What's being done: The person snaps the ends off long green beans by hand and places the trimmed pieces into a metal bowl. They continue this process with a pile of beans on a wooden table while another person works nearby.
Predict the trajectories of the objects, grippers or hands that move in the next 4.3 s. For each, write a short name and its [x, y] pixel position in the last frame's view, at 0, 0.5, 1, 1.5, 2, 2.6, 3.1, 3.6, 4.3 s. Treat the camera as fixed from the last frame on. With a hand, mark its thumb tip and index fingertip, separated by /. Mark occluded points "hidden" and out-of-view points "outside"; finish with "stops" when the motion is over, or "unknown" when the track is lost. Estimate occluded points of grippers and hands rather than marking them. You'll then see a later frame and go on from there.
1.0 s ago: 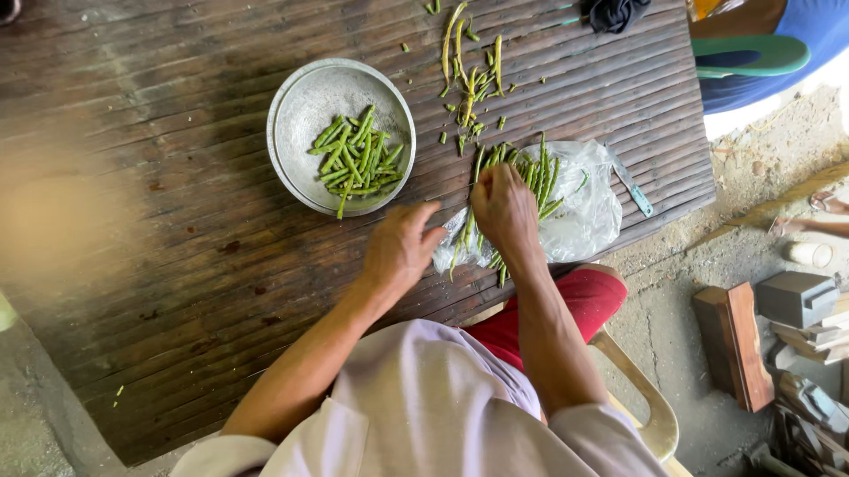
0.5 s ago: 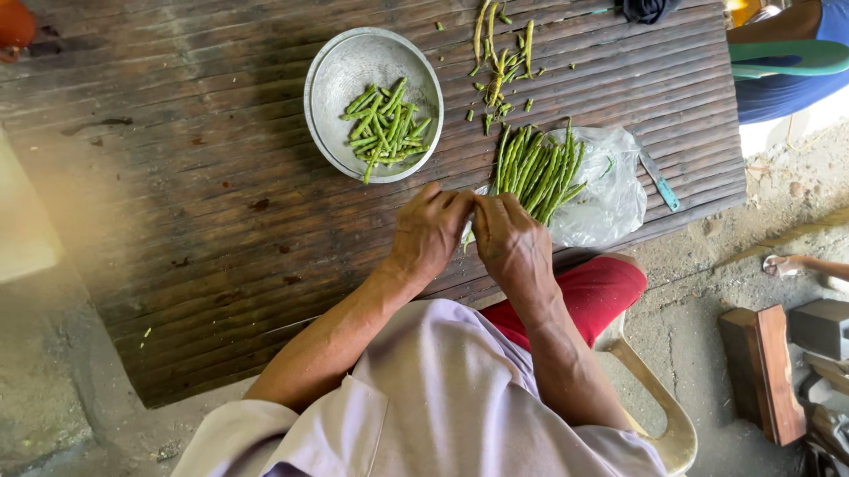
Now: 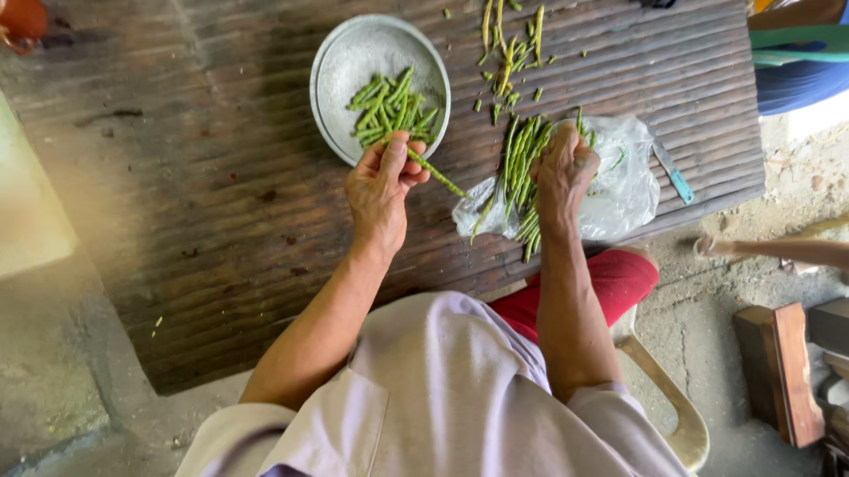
long green bean: [427, 167] [438, 158] [410, 122] [367, 160] [449, 138] [448, 138] [433, 134] [379, 153] [379, 153]
left hand: [402, 145]/[411, 140] [404, 135]/[416, 129] [376, 107]/[379, 104] [365, 136]/[373, 147] [408, 132]/[387, 103] [431, 154]/[424, 141] [374, 121]/[384, 135] [474, 237]/[465, 208] [476, 198]/[496, 181]
right hand: [564, 120]/[545, 143] [475, 187]/[466, 201] [502, 138]/[521, 107] [402, 217]/[396, 228] [462, 131]/[448, 130] [463, 136]/[442, 133] [451, 125]/[435, 121] [469, 139]/[471, 133] [500, 196]/[505, 190]

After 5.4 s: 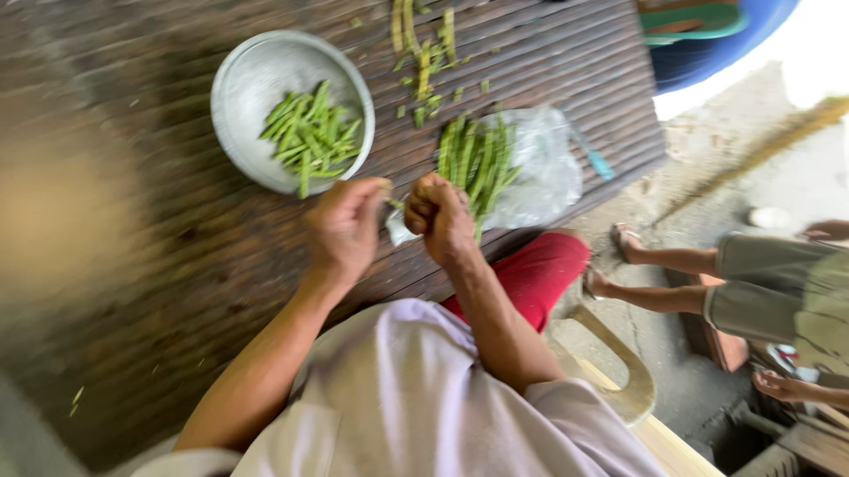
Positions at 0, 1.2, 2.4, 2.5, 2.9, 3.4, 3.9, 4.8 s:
long green bean: [394, 203] [390, 178] [284, 145] [276, 140] hidden hidden hidden hidden
long green bean: hidden hidden hidden hidden hidden hidden [413, 208] [304, 157]
left hand: [381, 192]/[381, 184] [389, 116]/[395, 116] [280, 115]/[285, 117] [270, 105]/[266, 102] [294, 140]/[279, 123] [419, 205]/[413, 182] [405, 205]/[396, 203] [266, 137]/[279, 131]
right hand: [423, 181]/[423, 192] [415, 232]/[418, 231] [296, 220]/[293, 218] [295, 199]/[294, 194] [420, 99]/[429, 86] [446, 175]/[452, 169] [417, 202]/[417, 202] [425, 176]/[426, 165]

